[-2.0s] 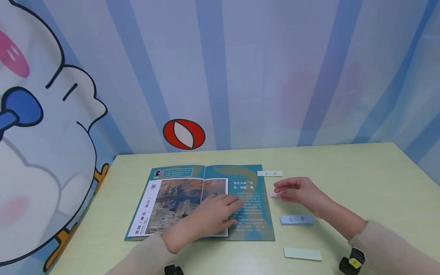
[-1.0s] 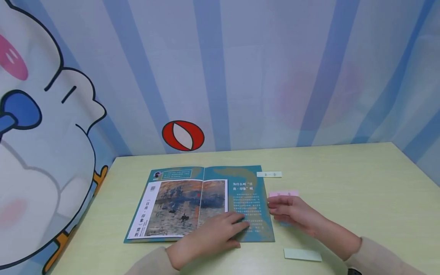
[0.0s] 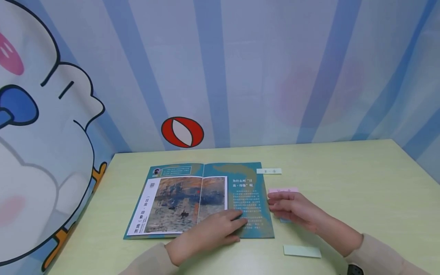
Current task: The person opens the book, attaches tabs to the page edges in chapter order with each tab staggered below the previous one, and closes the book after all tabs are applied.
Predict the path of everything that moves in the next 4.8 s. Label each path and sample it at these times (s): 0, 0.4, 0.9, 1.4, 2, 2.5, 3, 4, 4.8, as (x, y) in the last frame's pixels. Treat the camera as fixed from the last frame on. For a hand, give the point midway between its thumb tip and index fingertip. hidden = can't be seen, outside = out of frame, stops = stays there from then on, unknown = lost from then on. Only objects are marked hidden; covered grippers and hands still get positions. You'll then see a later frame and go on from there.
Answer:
left hand: (243, 222) (242, 222) (242, 220) (240, 217) (241, 219) (241, 219) (243, 214) (231, 185) (202, 185)
right hand: (265, 195) (267, 193) (267, 194) (267, 196) (262, 195) (262, 192) (258, 186) (230, 188) (216, 196)

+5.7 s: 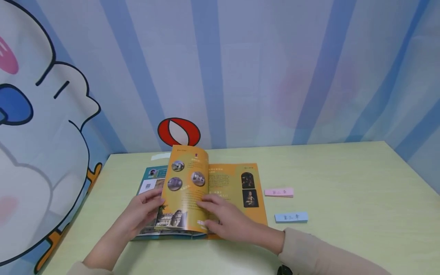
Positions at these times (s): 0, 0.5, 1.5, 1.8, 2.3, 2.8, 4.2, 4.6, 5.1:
left hand: (170, 189) (156, 193) (140, 202) (139, 200) (179, 180) (203, 179) (212, 189) (218, 196) (226, 214)
right hand: (201, 206) (197, 214) (192, 231) (192, 231) (193, 232) (193, 233) (222, 197) (240, 187) (255, 188)

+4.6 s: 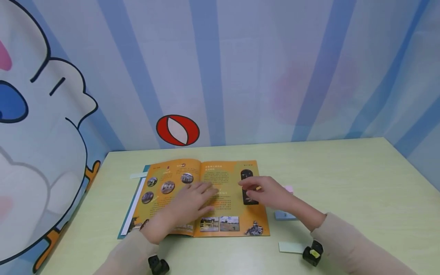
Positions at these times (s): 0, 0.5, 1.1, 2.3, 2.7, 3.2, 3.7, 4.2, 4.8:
left hand: (217, 194) (226, 211) (231, 221) (231, 221) (230, 222) (230, 218) stops
right hand: (240, 185) (254, 185) (258, 186) (259, 186) (259, 186) (260, 186) (260, 184) (255, 182) (255, 180)

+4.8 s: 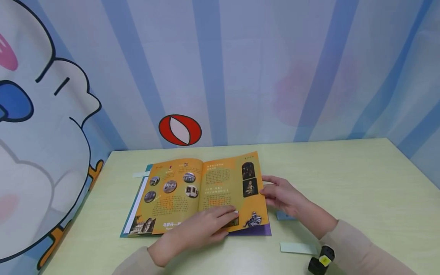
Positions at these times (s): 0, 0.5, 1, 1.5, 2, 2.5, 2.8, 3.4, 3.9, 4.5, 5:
left hand: (234, 216) (233, 215) (238, 214) (242, 195) (232, 189) (214, 190) (199, 188) (169, 190) (155, 193) (146, 199) (156, 194)
right hand: (257, 180) (255, 177) (249, 176) (239, 178) (230, 185) (224, 188) (218, 190) (206, 201) (198, 212) (196, 222) (196, 230)

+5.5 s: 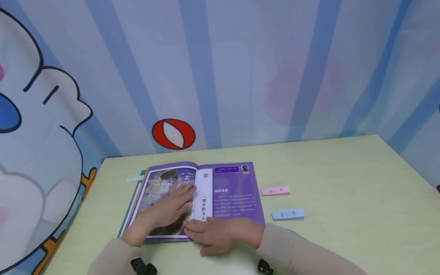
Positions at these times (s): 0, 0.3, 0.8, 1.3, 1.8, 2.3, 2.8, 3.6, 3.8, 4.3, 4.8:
left hand: (195, 191) (201, 185) (201, 177) (202, 171) unknown
right hand: (194, 234) (194, 235) (194, 235) (194, 235) (195, 245) (197, 243) (215, 227) (242, 203) (248, 197) (260, 187) (273, 185)

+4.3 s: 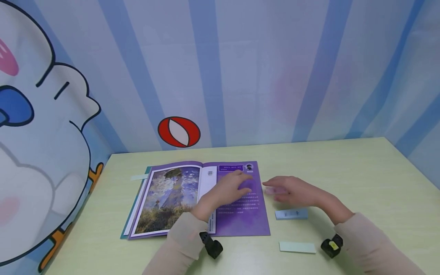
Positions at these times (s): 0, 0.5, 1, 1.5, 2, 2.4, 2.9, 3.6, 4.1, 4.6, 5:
pink sticky tab pad: (278, 190) (278, 190) (279, 190) (279, 190) (277, 190) (277, 189) (276, 188) (273, 197) (271, 206) (268, 215) (266, 215)
left hand: (249, 180) (258, 184) (266, 185) (269, 187) (268, 187) (268, 187) (267, 186) (264, 195) (263, 206) (259, 214) (257, 214)
right hand: (264, 186) (277, 184) (279, 186) (277, 187) (275, 187) (275, 186) (274, 186) (271, 195) (270, 204) (266, 212) (265, 212)

